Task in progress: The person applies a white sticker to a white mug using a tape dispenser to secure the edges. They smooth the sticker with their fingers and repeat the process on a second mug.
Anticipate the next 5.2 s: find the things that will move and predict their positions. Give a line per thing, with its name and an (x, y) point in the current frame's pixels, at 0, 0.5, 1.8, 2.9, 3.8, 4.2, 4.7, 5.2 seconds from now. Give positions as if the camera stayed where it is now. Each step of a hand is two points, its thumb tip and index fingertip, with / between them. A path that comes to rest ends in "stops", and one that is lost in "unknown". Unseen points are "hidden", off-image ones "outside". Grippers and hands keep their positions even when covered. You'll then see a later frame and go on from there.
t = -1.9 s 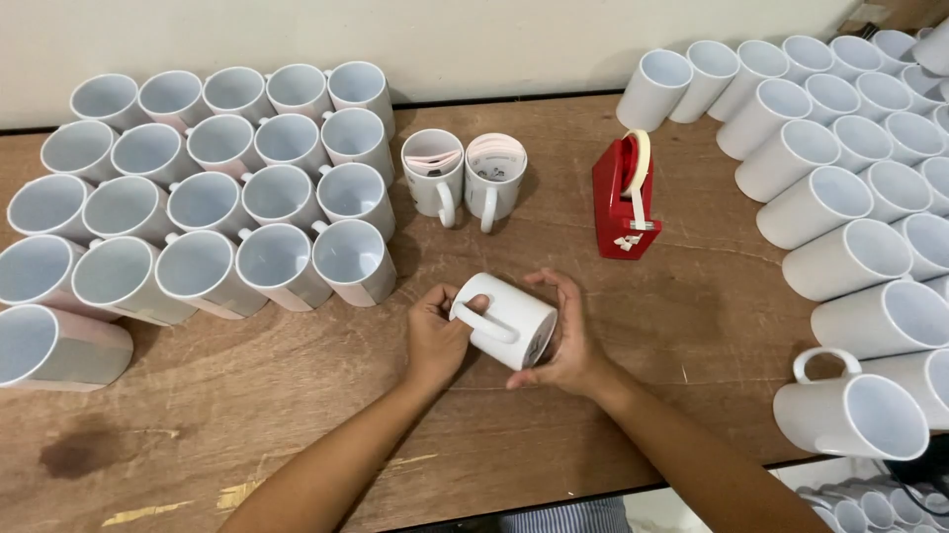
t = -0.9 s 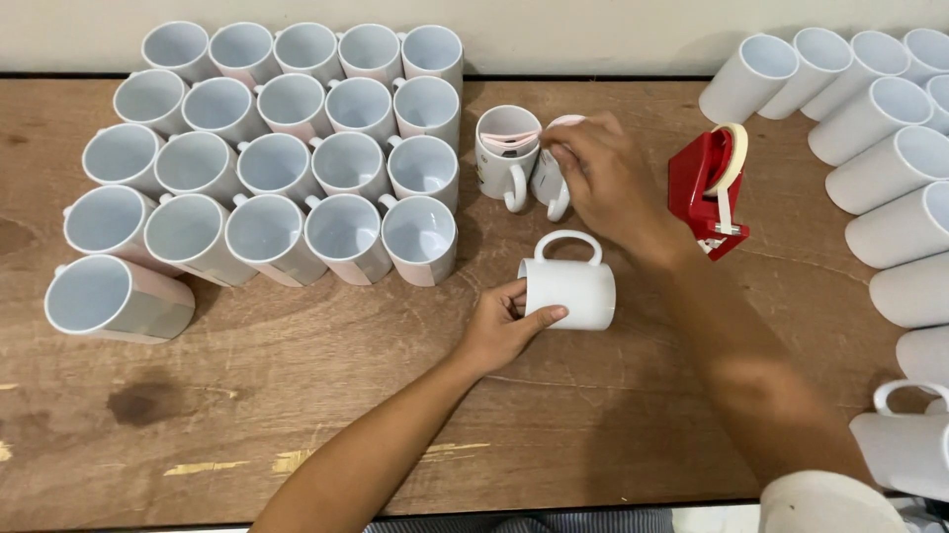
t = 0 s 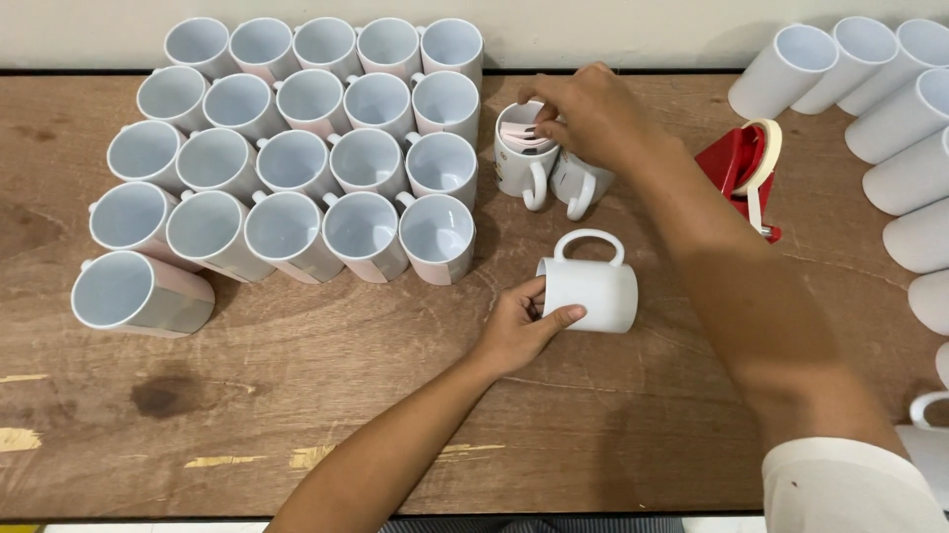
pale pink sticker sheet: hidden (635, 165) (601, 307) stops
left hand: (581, 311)/(581, 286) (578, 308)/(581, 293) (580, 332)/(536, 301) (578, 345)/(578, 290) stops
right hand: (539, 134)/(527, 103) (624, 155)/(647, 119) (615, 337)/(614, 303) (612, 341)/(615, 292) stops

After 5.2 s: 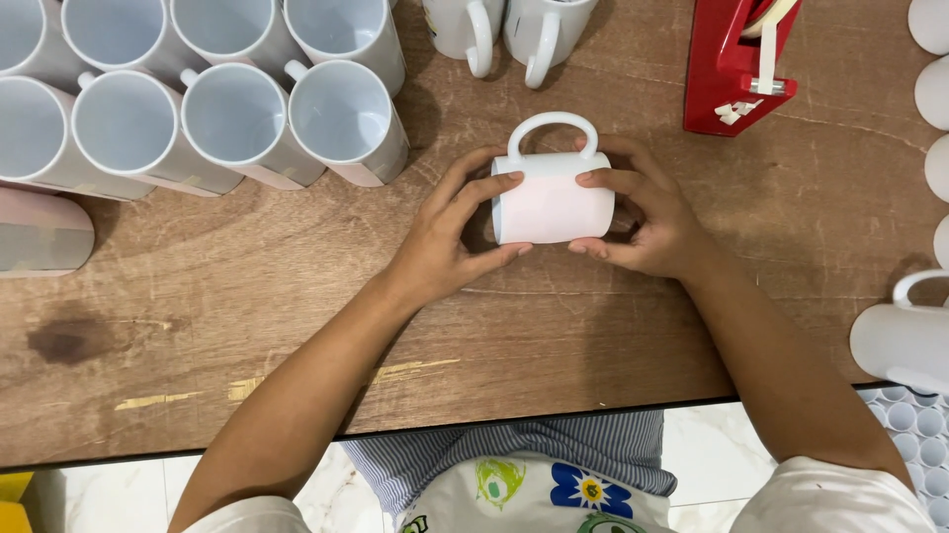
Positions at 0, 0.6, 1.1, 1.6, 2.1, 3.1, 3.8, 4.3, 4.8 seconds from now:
small piece of cream tape: hidden hidden hidden hidden hidden (761, 99) (634, 127) (636, 143) (590, 164)
right hand: (574, 243)/(583, 180) (574, 243)/(584, 172) (820, 82)/(824, 72) (769, 58)/(760, 65) (782, 71)/(777, 90) (763, 103)/(767, 109) (632, 131)/(639, 126) (630, 143)/(633, 141) (585, 170)/(579, 166)

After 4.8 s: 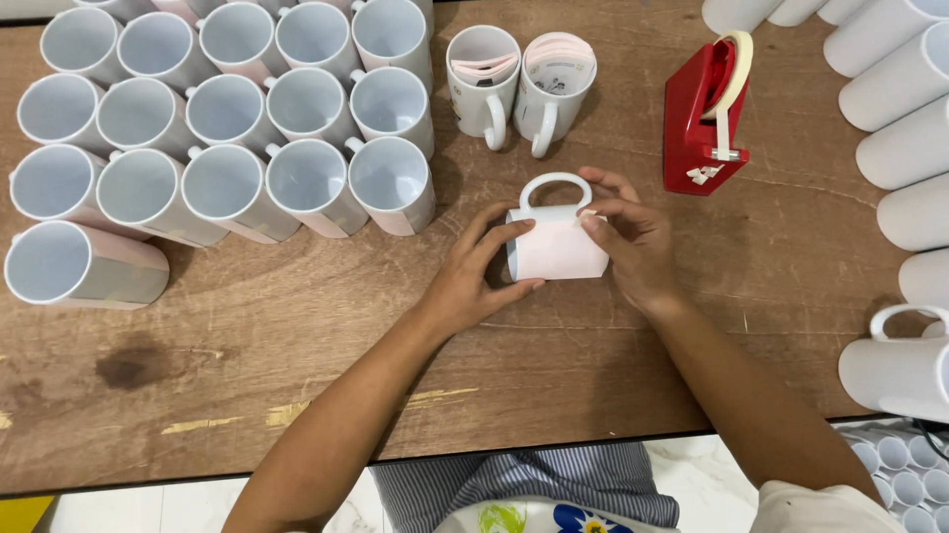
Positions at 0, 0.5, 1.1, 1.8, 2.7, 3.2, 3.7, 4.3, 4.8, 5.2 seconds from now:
small piece of cream tape: (589, 213) (560, 210) (559, 221) (561, 226) (562, 223) (563, 222) (563, 220) (557, 204) stops
small piece of cream tape: hidden hidden hidden hidden hidden hidden (720, 165) (647, 220) (566, 288) (573, 276)
left hand: (537, 284)/(534, 222) (536, 284)/(533, 222) (538, 287)/(538, 229) (540, 288)/(537, 229) (542, 287)/(533, 228) (543, 287)/(534, 227) (542, 284)/(534, 225) (544, 270)/(526, 205) stops
right hand: (585, 218)/(580, 216) (556, 222)/(559, 212) (557, 223)/(587, 194) (633, 190)/(648, 180) (733, 130)/(722, 145) (727, 151)/(727, 160) (716, 171)/(719, 174) (646, 227)/(652, 210) (568, 299)/(567, 283) (578, 276)/(614, 278)

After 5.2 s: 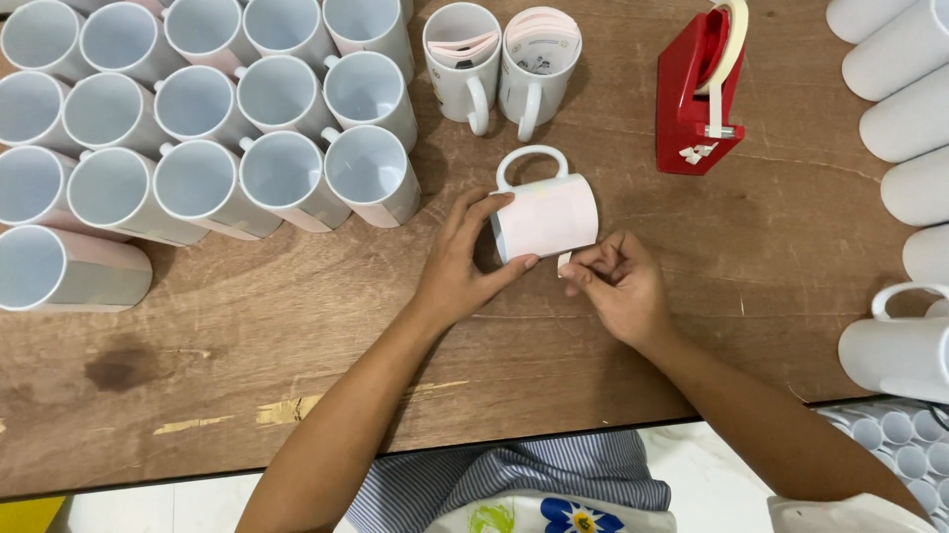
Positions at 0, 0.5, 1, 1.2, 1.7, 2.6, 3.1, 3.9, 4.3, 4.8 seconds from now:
small piece of cream tape: (564, 265) (558, 261) (555, 263) (559, 265) (559, 266) (555, 259) (555, 250) (558, 238) stops
right hand: (568, 265)/(606, 266) (556, 262)/(605, 250) (554, 260)/(601, 242) (557, 255)/(602, 239) (557, 262)/(606, 245) (558, 255)/(606, 231) (562, 248)/(605, 220) (563, 250)/(602, 211) (566, 233)/(601, 205) (558, 238)/(602, 210)

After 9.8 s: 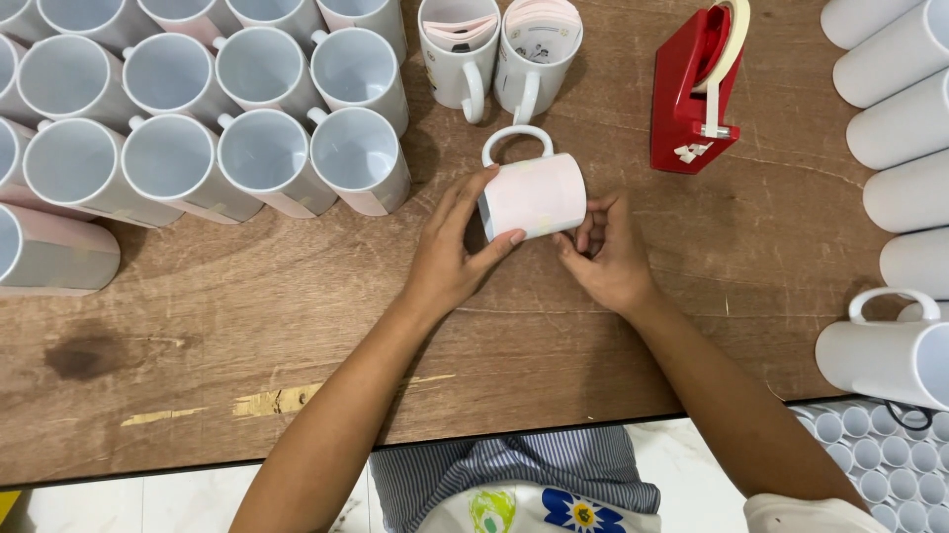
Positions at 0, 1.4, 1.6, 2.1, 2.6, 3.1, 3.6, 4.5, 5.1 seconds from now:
white ceramic mug: (532, 197) (533, 199) (534, 201) (538, 204) (538, 205) (540, 208) (540, 209) (549, 220) (552, 234)
pale pink sticker sheet: (535, 195) (536, 200) (537, 203) (541, 207) (541, 208) (543, 212) (545, 212) (551, 225) (550, 241)
left hand: (523, 234)/(497, 163) (523, 239)/(496, 168) (523, 240)/(500, 169) (525, 247)/(505, 177) (523, 248)/(507, 179) (526, 252)/(511, 181) (525, 255)/(512, 184) (532, 269)/(522, 200) (537, 281)/(533, 221)
right hand: (559, 237)/(587, 205) (552, 235)/(588, 199) (552, 237)/(585, 212) (537, 250)/(586, 216) (569, 224)/(591, 216) (562, 231)/(595, 216) (559, 237)/(596, 220) (583, 220)/(599, 236) (549, 252)/(561, 220)

